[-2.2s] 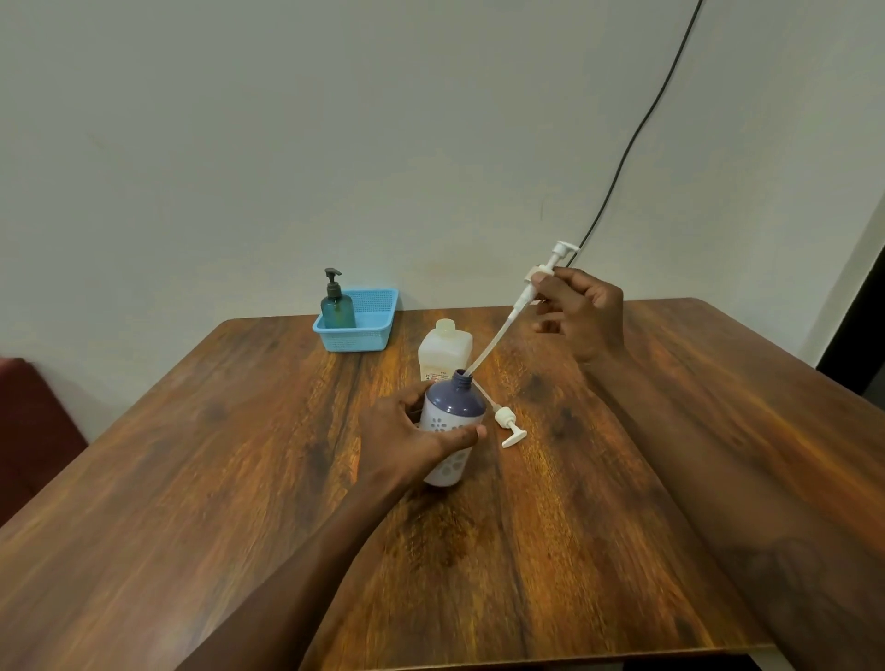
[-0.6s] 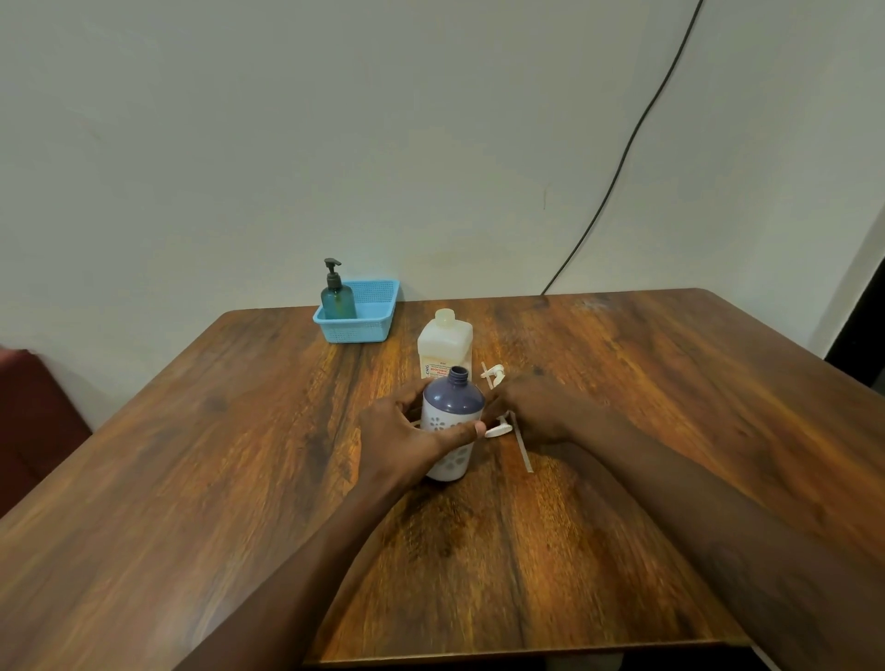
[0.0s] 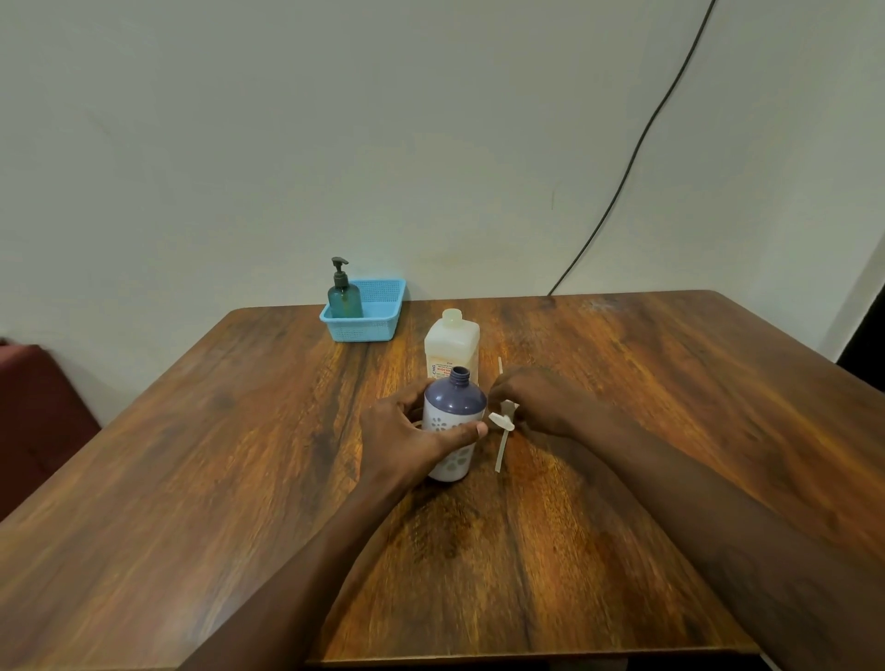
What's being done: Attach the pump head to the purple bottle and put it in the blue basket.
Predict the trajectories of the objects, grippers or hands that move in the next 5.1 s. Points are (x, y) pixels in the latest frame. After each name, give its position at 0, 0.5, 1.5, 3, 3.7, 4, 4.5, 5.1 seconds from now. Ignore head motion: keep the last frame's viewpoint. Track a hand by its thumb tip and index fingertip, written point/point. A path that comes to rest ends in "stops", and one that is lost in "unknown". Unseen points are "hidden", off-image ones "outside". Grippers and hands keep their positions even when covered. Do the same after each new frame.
purple and white bottle: (454, 425) (447, 428) (437, 416) (441, 398) (440, 392) (439, 386) (429, 380) (402, 358)
white pump head with short tube: (505, 415) (497, 357) (456, 302) (450, 317) (449, 313) (447, 318) (437, 314) (405, 291)
left hand: (478, 425)/(441, 375) (473, 429)/(435, 378) (466, 414)/(431, 362) (472, 389)/(437, 343) (471, 384)/(435, 335) (468, 374)/(431, 332) (463, 367)/(424, 326) (433, 346)/(393, 308)
right hand: (514, 416)/(491, 406) (497, 367)/(487, 349) (458, 307)/(455, 286) (423, 337)/(456, 323) (427, 341)/(453, 286) (440, 308)/(452, 259) (433, 315)/(442, 251) (418, 303)/(408, 252)

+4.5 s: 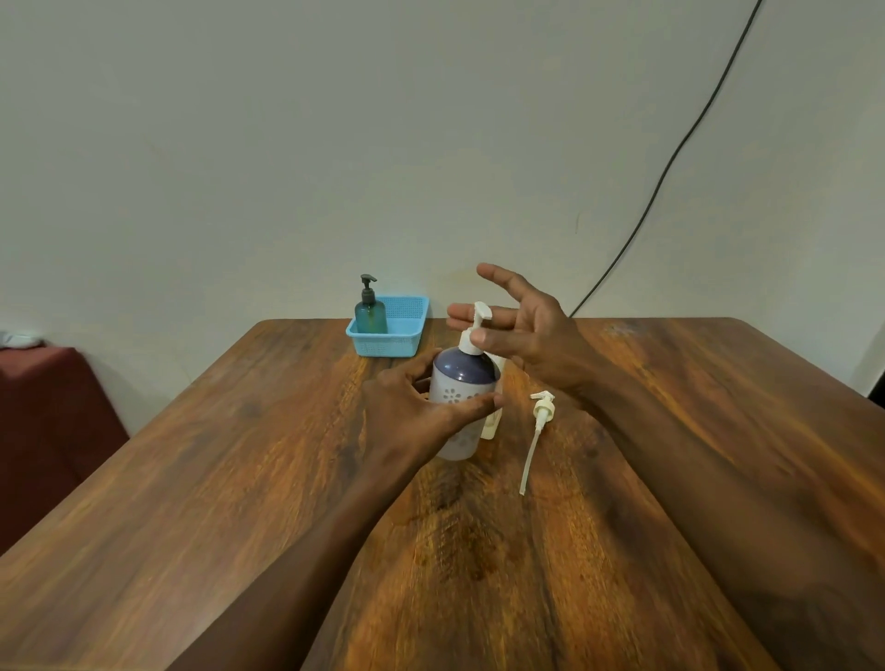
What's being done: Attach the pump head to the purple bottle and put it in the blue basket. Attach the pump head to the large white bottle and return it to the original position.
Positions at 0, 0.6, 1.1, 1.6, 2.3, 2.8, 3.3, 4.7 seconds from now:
purple and white bottle: (462, 400) (434, 377) (417, 348) (404, 305) (393, 287) (397, 304) (403, 310) (402, 315)
white pump head with short tube: (473, 336) (442, 314) (432, 292) (407, 258) (392, 252) (397, 273) (401, 284) (401, 286)
left hand: (497, 389)/(457, 347) (467, 367)/(428, 328) (455, 345)/(414, 308) (422, 308)/(389, 275) (415, 280)/(390, 268) (409, 299)/(386, 285) (407, 300)/(393, 298) (453, 301)/(444, 305)
right hand: (468, 337)/(477, 275) (452, 324)/(444, 275) (419, 306)/(426, 265) (405, 273)/(397, 245) (386, 262)/(388, 246) (393, 286)/(396, 270) (401, 281)/(400, 275) (463, 300)/(462, 287)

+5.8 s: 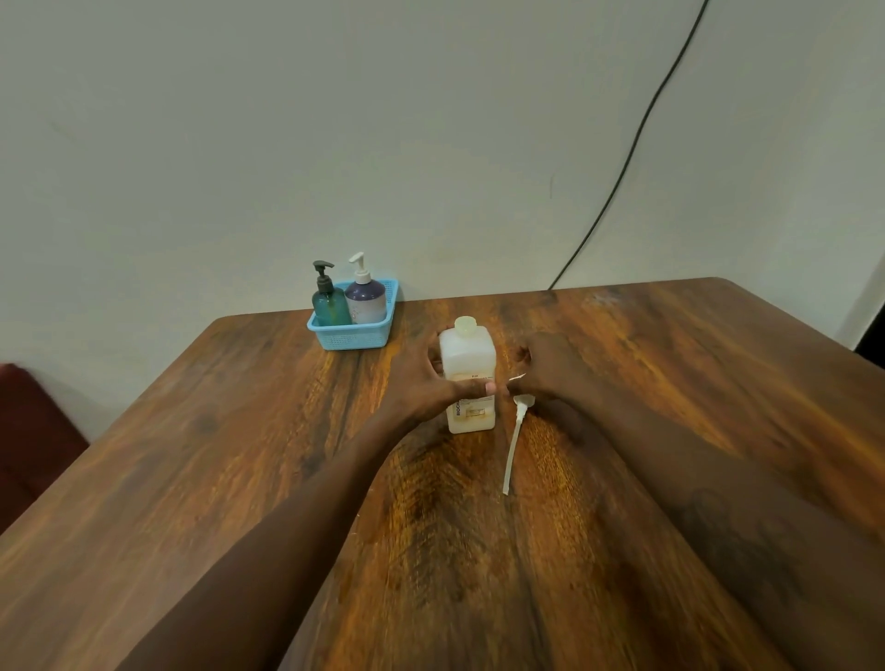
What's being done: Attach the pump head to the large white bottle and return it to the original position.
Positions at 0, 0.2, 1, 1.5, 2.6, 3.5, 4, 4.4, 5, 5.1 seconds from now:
large white bottle: (469, 376) (466, 378) (431, 399) (436, 399) (477, 345) (462, 335) (468, 312) (468, 308) (487, 307) (480, 303)
white pump head with long tube: (521, 411) (525, 416) (539, 260) (544, 248) (473, 238) (461, 232) (484, 205) (476, 199) (503, 198) (487, 194)
left hand: (489, 382)/(450, 329) (486, 380)/(446, 330) (459, 394)/(434, 333) (465, 395)/(439, 332) (493, 322)/(463, 277) (481, 305)/(449, 257) (505, 290)/(453, 233) (501, 282)/(448, 221) (522, 281)/(466, 220) (515, 274)/(462, 223)
right hand: (506, 387)/(520, 366) (507, 395)/(526, 382) (548, 231)/(571, 225) (553, 217)/(580, 211) (476, 251)/(469, 226) (458, 261)/(448, 234) (439, 209)/(476, 205) (443, 215)/(487, 165) (459, 210)/(480, 193) (472, 213)/(477, 178)

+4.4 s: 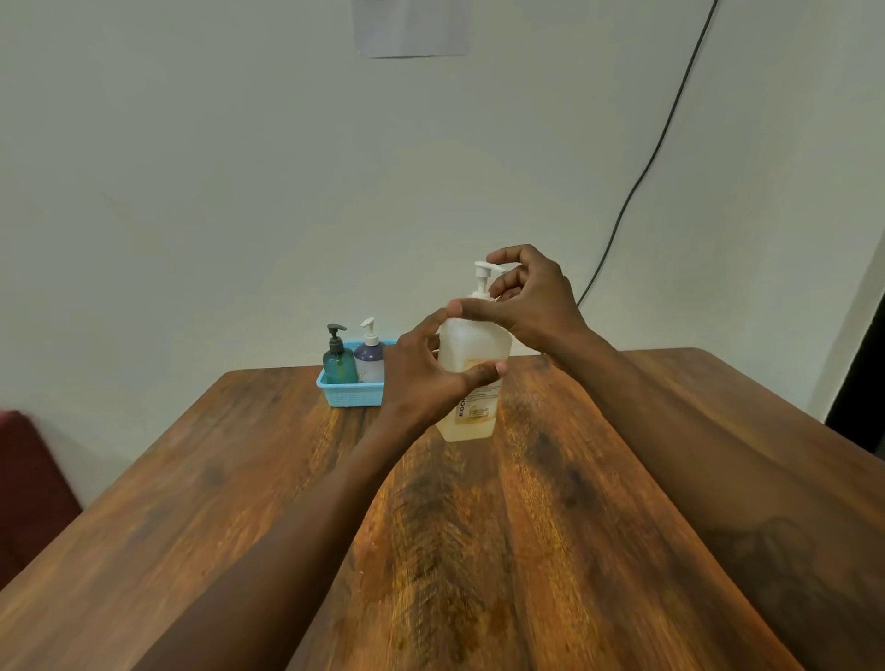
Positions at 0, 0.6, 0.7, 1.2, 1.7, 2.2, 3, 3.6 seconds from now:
large white bottle: (472, 376) (488, 376) (483, 373) (484, 374) (512, 380) (597, 326) stops
white pump head with long tube: (481, 288) (503, 288) (490, 284) (490, 286) (514, 300) (607, 261) (613, 285) (605, 289)
left hand: (501, 356)/(456, 302) (519, 356)/(471, 302) (513, 350)/(468, 304) (508, 347)/(476, 303) (546, 363)/(503, 316) (624, 312)/(593, 276) (618, 320)/(601, 308) (609, 325)/(592, 310)
right hand: (454, 300)/(490, 259) (467, 297)/(484, 281) (478, 299)/(482, 268) (479, 303)/(484, 268) (504, 318)/(510, 293) (590, 270)/(608, 269) (603, 292)/(615, 291) (593, 296)/(605, 296)

